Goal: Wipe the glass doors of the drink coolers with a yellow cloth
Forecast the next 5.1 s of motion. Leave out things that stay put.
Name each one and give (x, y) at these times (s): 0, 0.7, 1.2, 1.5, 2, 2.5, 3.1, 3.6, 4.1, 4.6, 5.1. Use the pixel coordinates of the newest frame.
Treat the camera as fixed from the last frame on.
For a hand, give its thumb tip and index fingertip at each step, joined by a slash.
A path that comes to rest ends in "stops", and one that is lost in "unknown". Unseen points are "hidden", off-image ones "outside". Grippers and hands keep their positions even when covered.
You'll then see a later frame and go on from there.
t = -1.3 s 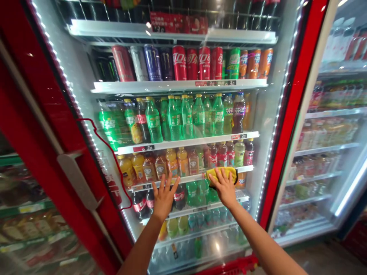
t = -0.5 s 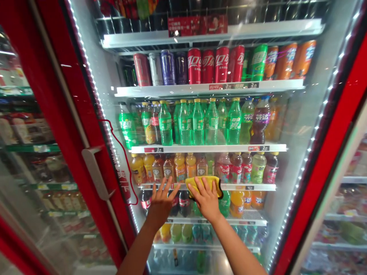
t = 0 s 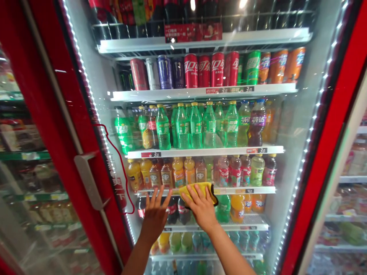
yellow cloth with black trim: (198, 193) (210, 190) (194, 194) (171, 199) (155, 202) (143, 202) (128, 177) (122, 164) (121, 167) (98, 189) (98, 180)
left hand: (163, 208)/(171, 193) (154, 204)/(154, 187) (142, 204)/(142, 188) (135, 205)/(136, 190) (116, 209)/(113, 193) (104, 212)/(99, 195) (99, 207)/(89, 191) (97, 203)/(87, 187) (97, 206)/(87, 184) (82, 207)/(70, 188) (83, 205)/(74, 184)
right hand: (196, 202)/(185, 193) (200, 199)/(193, 187) (184, 201)/(176, 188) (166, 207)/(157, 196) (150, 209)/(139, 201) (134, 211)/(124, 204) (118, 190)/(108, 182) (112, 176)/(101, 168) (114, 176)/(103, 166) (92, 199)/(79, 192) (90, 193)/(78, 185)

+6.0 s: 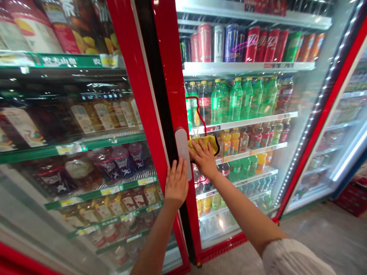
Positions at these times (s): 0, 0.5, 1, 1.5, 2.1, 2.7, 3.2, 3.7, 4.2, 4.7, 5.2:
yellow cloth with black trim: (204, 145) (206, 176) (215, 162) (213, 162) (220, 154) (244, 145) (259, 138) (265, 140) (273, 137) (283, 137) (292, 134)
left hand: (186, 179)/(185, 163) (186, 184)/(188, 169) (192, 175)/(191, 161) (194, 171)/(194, 158) (207, 170)/(210, 155) (227, 164)/(230, 150) (234, 160)/(239, 146) (236, 156)/(241, 144) (243, 154)/(249, 142) (259, 150)/(263, 137) (272, 147)/(276, 134)
right hand: (196, 157)/(188, 149) (199, 183)/(192, 178) (205, 168)/(199, 159) (205, 167)/(200, 157) (215, 161)/(208, 155) (239, 153)/(236, 144) (251, 147)/(254, 136) (258, 147)/(263, 136) (266, 143)/(273, 132) (275, 142)/(282, 132) (285, 140)/(292, 129)

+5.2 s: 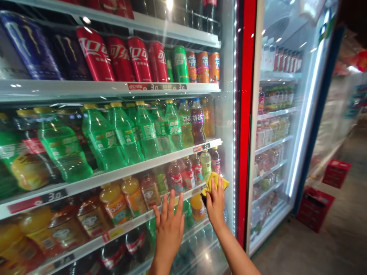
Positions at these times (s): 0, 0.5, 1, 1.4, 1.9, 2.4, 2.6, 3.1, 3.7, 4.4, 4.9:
yellow cloth with black trim: (214, 185) (217, 185) (230, 174) (242, 163) (241, 161) (235, 153) (241, 143) (238, 149) (226, 146) (203, 165) (197, 156)
left hand: (186, 213)/(182, 196) (190, 208)/(185, 192) (198, 201)/(201, 185) (209, 194)/(212, 177) (211, 190)/(213, 174) (204, 191)/(206, 173) (198, 192)/(203, 175) (194, 195)/(198, 178) (186, 200)/(192, 182) (178, 206)/(179, 188) (168, 203)/(163, 186)
right hand: (209, 193)/(211, 179) (212, 192)/(209, 179) (225, 180)/(226, 167) (238, 170)/(238, 158) (236, 164)/(240, 152) (230, 159)/(228, 147) (235, 150)/(235, 138) (230, 155)/(229, 144) (217, 155)/(218, 142) (198, 176)/(192, 166) (181, 168)/(180, 153)

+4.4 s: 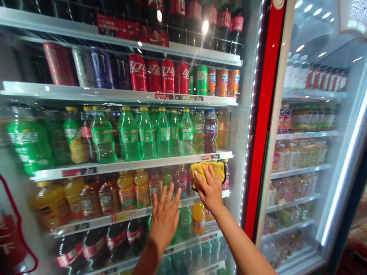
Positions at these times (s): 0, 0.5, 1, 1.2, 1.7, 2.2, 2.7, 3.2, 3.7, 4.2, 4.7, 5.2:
yellow cloth with black trim: (208, 173) (203, 162) (198, 165) (181, 175) (183, 168) (177, 170) (170, 186) (147, 196) (117, 197) (107, 187) (94, 190) (93, 201)
left hand: (177, 207)/(181, 189) (169, 201)/(167, 183) (152, 208)/(145, 189) (149, 209)/(144, 190) (144, 202)/(131, 178) (131, 207)/(122, 183) (121, 212)/(112, 188) (104, 215)/(90, 192) (84, 225)/(70, 201) (69, 232)/(56, 207) (44, 244)/(38, 219) (28, 250)/(18, 225)
right hand: (201, 183)/(196, 171) (186, 171)/(187, 157) (184, 172)/(185, 159) (169, 188)/(164, 174) (169, 176)/(169, 160) (167, 180)/(161, 166) (161, 196)/(152, 183) (136, 207)/(125, 195) (106, 212)/(92, 198) (93, 198)/(81, 182) (86, 200)/(66, 184) (83, 208)/(69, 193)

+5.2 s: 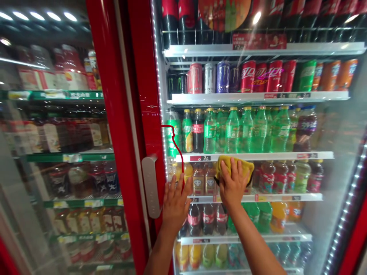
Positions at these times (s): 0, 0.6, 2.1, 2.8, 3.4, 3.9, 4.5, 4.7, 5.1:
yellow cloth with black trim: (235, 170) (223, 165) (177, 177) (180, 161) (159, 155) (166, 194) (161, 170) (165, 144) (160, 131)
left hand: (190, 197)/(190, 179) (179, 197)/(182, 179) (160, 197)/(153, 176) (160, 200)/(154, 179) (148, 209)/(137, 190) (144, 223)/(142, 202) (147, 209)/(141, 189) (146, 194)/(141, 172) (156, 178)/(153, 158)
right hand: (220, 176)/(220, 162) (207, 174)/(203, 162) (167, 193)/(156, 186) (173, 173)/(161, 165) (154, 172)/(139, 166) (159, 217)/(147, 214) (156, 186)/(141, 185) (157, 163)/(142, 157) (156, 147)/(141, 142)

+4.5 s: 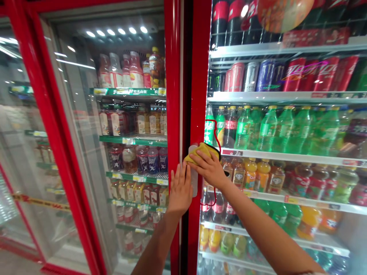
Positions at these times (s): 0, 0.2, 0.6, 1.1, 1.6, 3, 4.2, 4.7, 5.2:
yellow cloth with black trim: (202, 154) (209, 133) (204, 121) (207, 79) (207, 130) (246, 138) (292, 128) (295, 126) (296, 141)
left hand: (190, 183)/(190, 166) (191, 171)/(193, 153) (199, 160)/(200, 143) (197, 158)/(198, 142) (198, 161)/(196, 145) (209, 156)/(211, 140) (242, 155)/(247, 137) (256, 153)/(263, 134) (264, 157)/(269, 139)
right hand: (198, 167)/(187, 164) (201, 148)/(190, 142) (199, 135)/(188, 130) (198, 89)/(188, 82) (199, 142)/(189, 134) (231, 144)/(229, 132) (274, 136)/(277, 121) (275, 133)/(278, 118) (279, 148)/(281, 134)

